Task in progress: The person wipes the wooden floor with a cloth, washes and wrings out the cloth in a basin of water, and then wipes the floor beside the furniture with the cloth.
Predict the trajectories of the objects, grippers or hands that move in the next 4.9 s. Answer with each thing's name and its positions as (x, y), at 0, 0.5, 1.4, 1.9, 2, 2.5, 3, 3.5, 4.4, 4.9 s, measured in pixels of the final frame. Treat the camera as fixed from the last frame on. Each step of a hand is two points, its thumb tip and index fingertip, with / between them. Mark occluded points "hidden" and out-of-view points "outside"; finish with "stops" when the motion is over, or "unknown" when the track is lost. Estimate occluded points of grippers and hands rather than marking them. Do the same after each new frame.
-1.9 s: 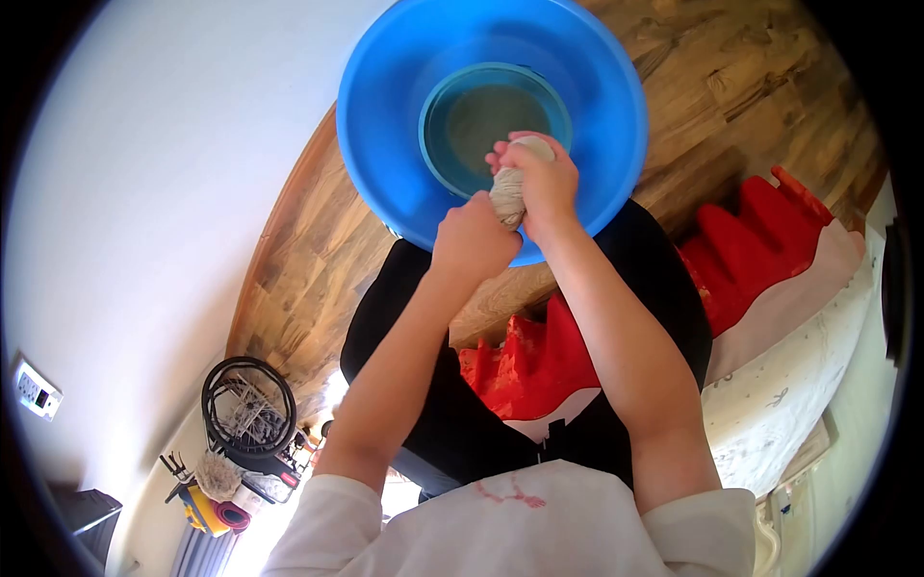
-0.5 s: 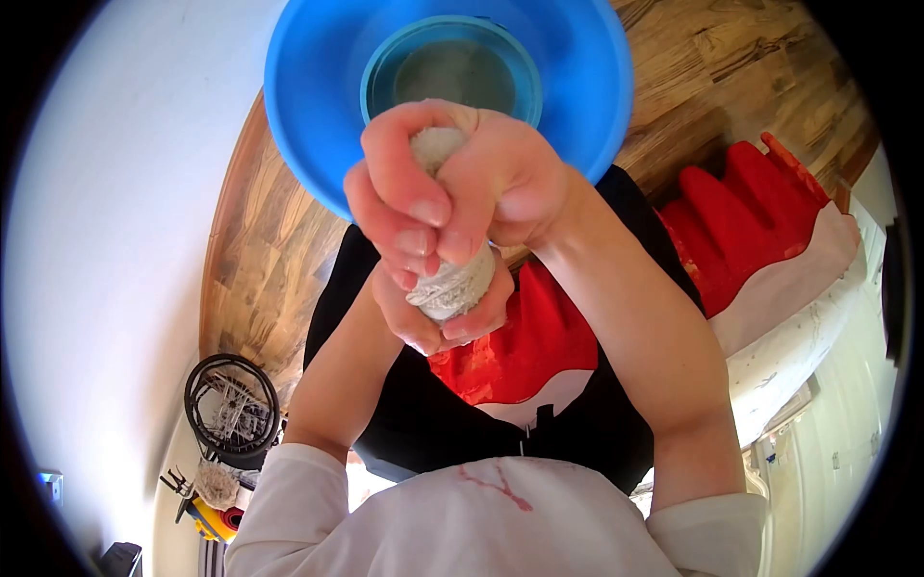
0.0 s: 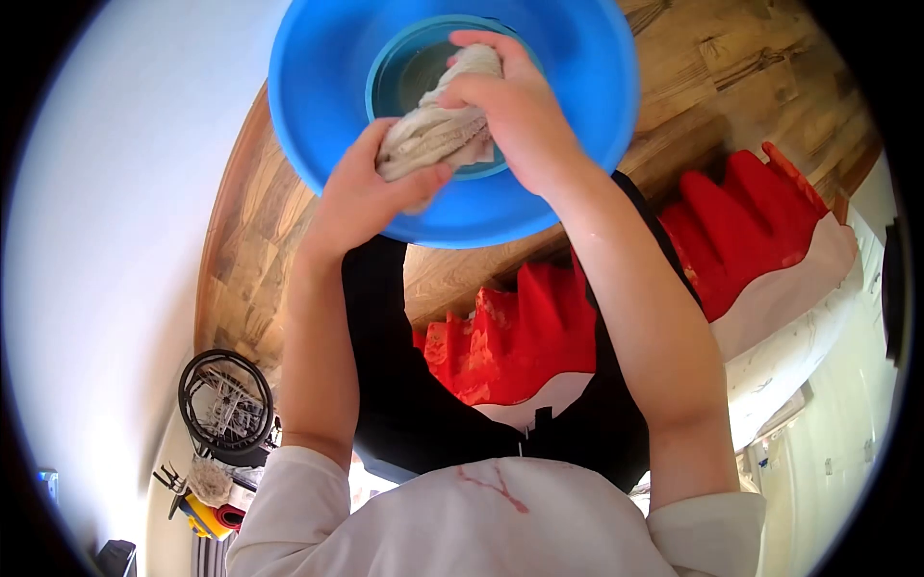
beige cleaning cloth: (440, 127) (418, 129) (398, 92) (430, 140) (451, 125) (350, 377) (300, 519) (289, 443) outside outside
left hand: (449, 171)/(423, 137) (381, 126)/(369, 119) (362, 130)/(366, 102) (212, 137)/(223, 133) (221, 137)/(231, 132) (461, 433)/(381, 312) (277, 551)/(290, 507) (204, 571)/(211, 564) outside/(151, 556) outside
right hand: (440, 86)/(452, 49) (435, 97)/(486, 96) (408, 122)/(377, 94) (707, 51)/outside (826, 106)/outside (321, 434)/(279, 345) (298, 562)/(274, 507) (465, 249)/(475, 90) (722, 384)/(697, 349) (738, 562)/(722, 543)

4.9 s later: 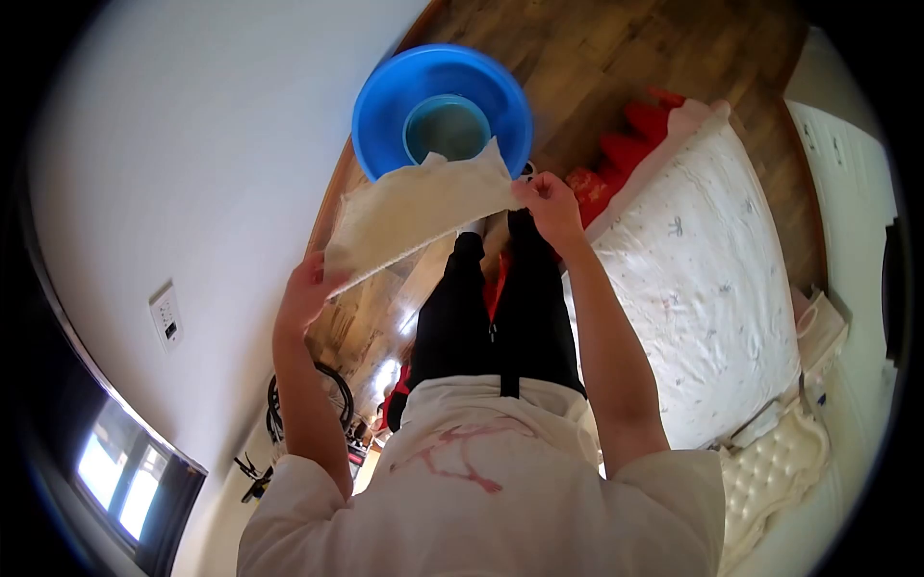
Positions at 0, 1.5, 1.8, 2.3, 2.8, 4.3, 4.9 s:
beige cleaning cloth: (416, 212) hidden hidden (872, 197) (876, 279) (827, 289) (805, 261)
right hand: (516, 184)/(525, 195) (844, 127)/(840, 122) (849, 142)/(848, 143) (860, 245)/(857, 246) (860, 309)/(858, 310) (820, 293)/(817, 292) (806, 252)/(809, 255)

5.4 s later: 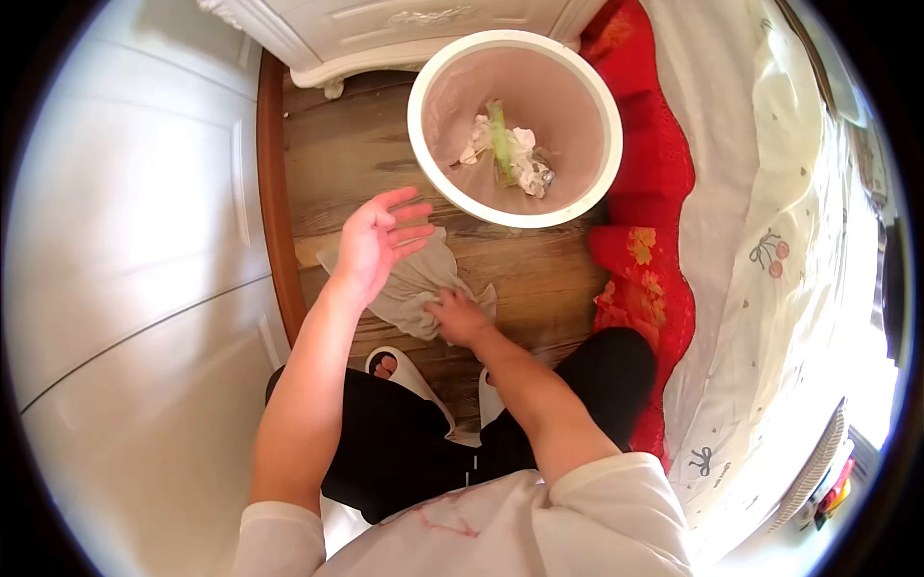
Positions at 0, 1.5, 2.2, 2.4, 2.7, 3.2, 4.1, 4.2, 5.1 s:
beige cleaning cloth: (411, 284) (443, 250) (530, 263) (513, 211) (521, 173) (565, 239) (577, 206) (539, 170) (464, 176)
pink trash bin with white rim: (514, 130) (401, 108) (354, 93) (351, 93) (351, 90) (332, 103) (304, 123) (300, 124) (285, 123)
left hand: (391, 213)/(414, 193) (275, 187)/(324, 150) (239, 214)/(280, 163) (235, 209)/(273, 169) (225, 219)/(269, 176) (225, 227)/(257, 186) (210, 250)/(233, 218) (205, 252)/(229, 219) (211, 243)/(230, 215)
right hand: (443, 324)/(426, 308) (450, 244)/(457, 215) (546, 261)/(553, 242) (520, 179)/(523, 156) (536, 146)/(535, 128) (592, 213)/(595, 220) (558, 180)/(581, 181) (498, 151)/(516, 129) (431, 210)/(427, 173)

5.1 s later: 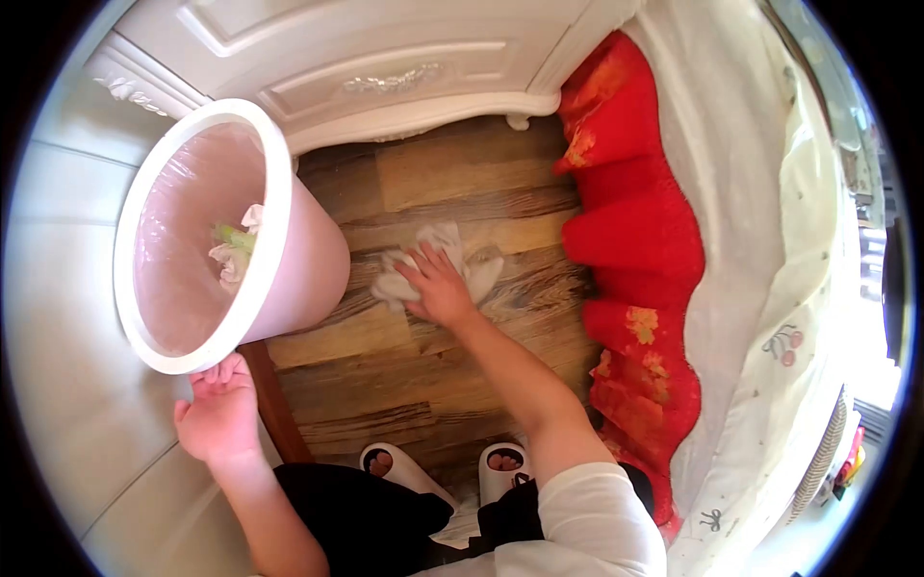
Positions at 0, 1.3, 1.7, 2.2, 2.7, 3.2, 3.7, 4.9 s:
beige cleaning cloth: (440, 263) (543, 170) (514, 206) (503, 206) (530, 226) (423, 362) hidden (380, 217)
pink trash bin with white rim: (228, 239) (259, 294) (259, 289) (234, 295) (237, 306) (293, 241) (549, 163) (534, 181)
left hand: (175, 390)/(187, 369) (206, 434)/(213, 403) (205, 433)/(216, 396) (188, 447)/(199, 411) (189, 459)/(198, 426) (228, 413)/(246, 380) (460, 242)/(490, 218) outside/(305, 541)
right hand: (408, 305)/(399, 264) (537, 115)/(543, 111) (501, 229)/(499, 205) (488, 214)/(486, 191) (549, 187)/(560, 170) (438, 357)/(412, 352) (474, 342)/(466, 310) (363, 166)/(381, 150)

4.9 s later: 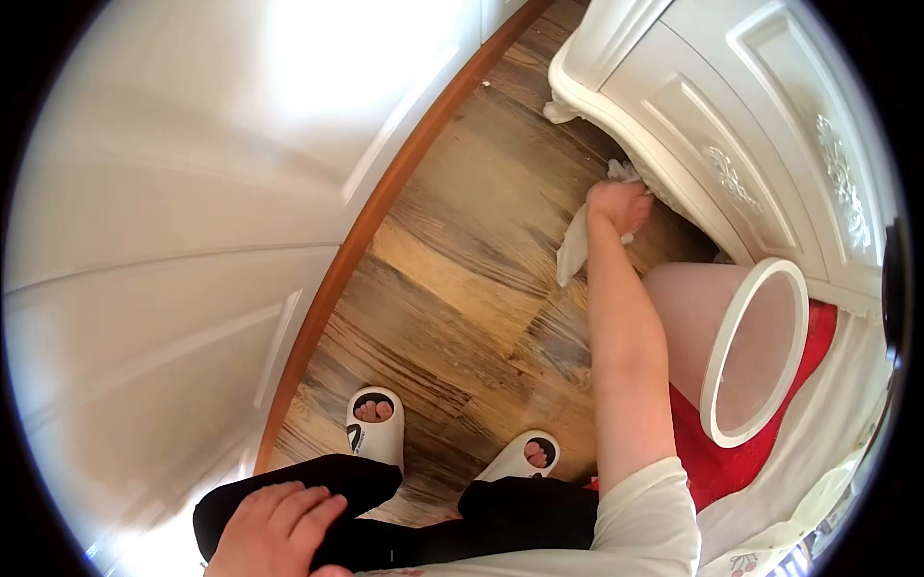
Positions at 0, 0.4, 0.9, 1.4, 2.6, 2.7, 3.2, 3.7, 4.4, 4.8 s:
beige cleaning cloth: (585, 231) (599, 196) (510, 278) (551, 186) (528, 263) (545, 242) (479, 334) (463, 270) (471, 248) (424, 305)
left hand: (355, 576)/(336, 502) outside/(367, 502) outside/(390, 509) outside/(363, 504) outside/(393, 553) outside/(393, 553) outside/(416, 558) outside/(410, 546) outside/(383, 537) outside/(385, 537)
right hand: (616, 184)/(636, 188) (568, 166)/(575, 140) (523, 288)/(518, 252) (593, 139)/(616, 141) (553, 217)/(550, 191) (575, 191)/(582, 165) (480, 292)/(464, 269) (463, 243)/(454, 225) (453, 220)/(475, 178) (429, 289)/(419, 259)

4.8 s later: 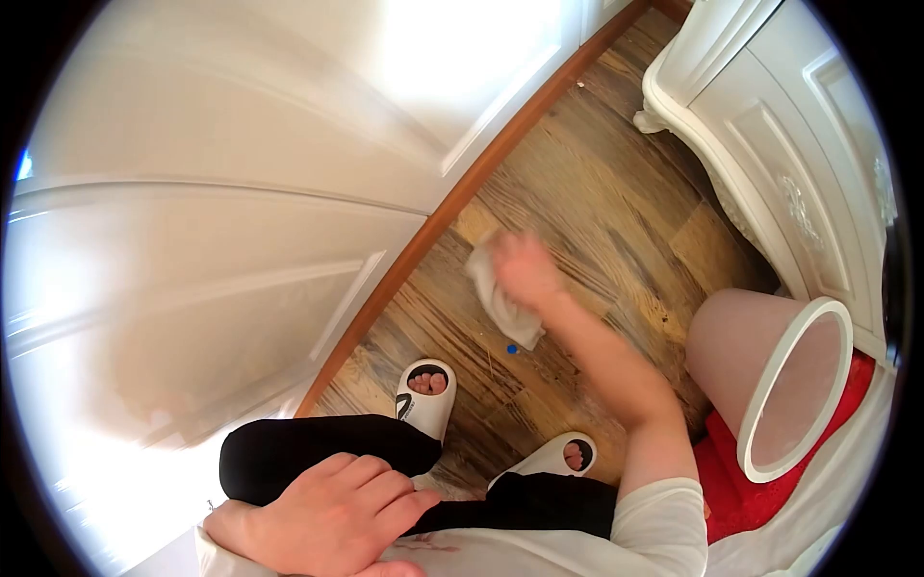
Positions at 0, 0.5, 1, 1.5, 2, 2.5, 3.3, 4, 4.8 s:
beige cleaning cloth: (498, 288) (520, 210) (545, 231) (497, 301) (556, 242) (594, 265) (564, 245) (540, 237) (468, 281)
left hand: outside/(430, 499) (424, 560)/(428, 483) outside/(420, 530) (508, 563)/(465, 511) (522, 549)/(490, 492) (551, 546)/(515, 495) (600, 531)/(573, 498) (607, 491)/(572, 466) (588, 467)/(549, 441)
right hand: (506, 273)/(500, 243) (488, 223)/(498, 175) (548, 196)/(558, 166) (460, 316)/(440, 290) (560, 255)/(575, 220) (617, 232)/(639, 220) (583, 212)/(603, 192) (564, 205)/(571, 183) (485, 267)/(477, 246)

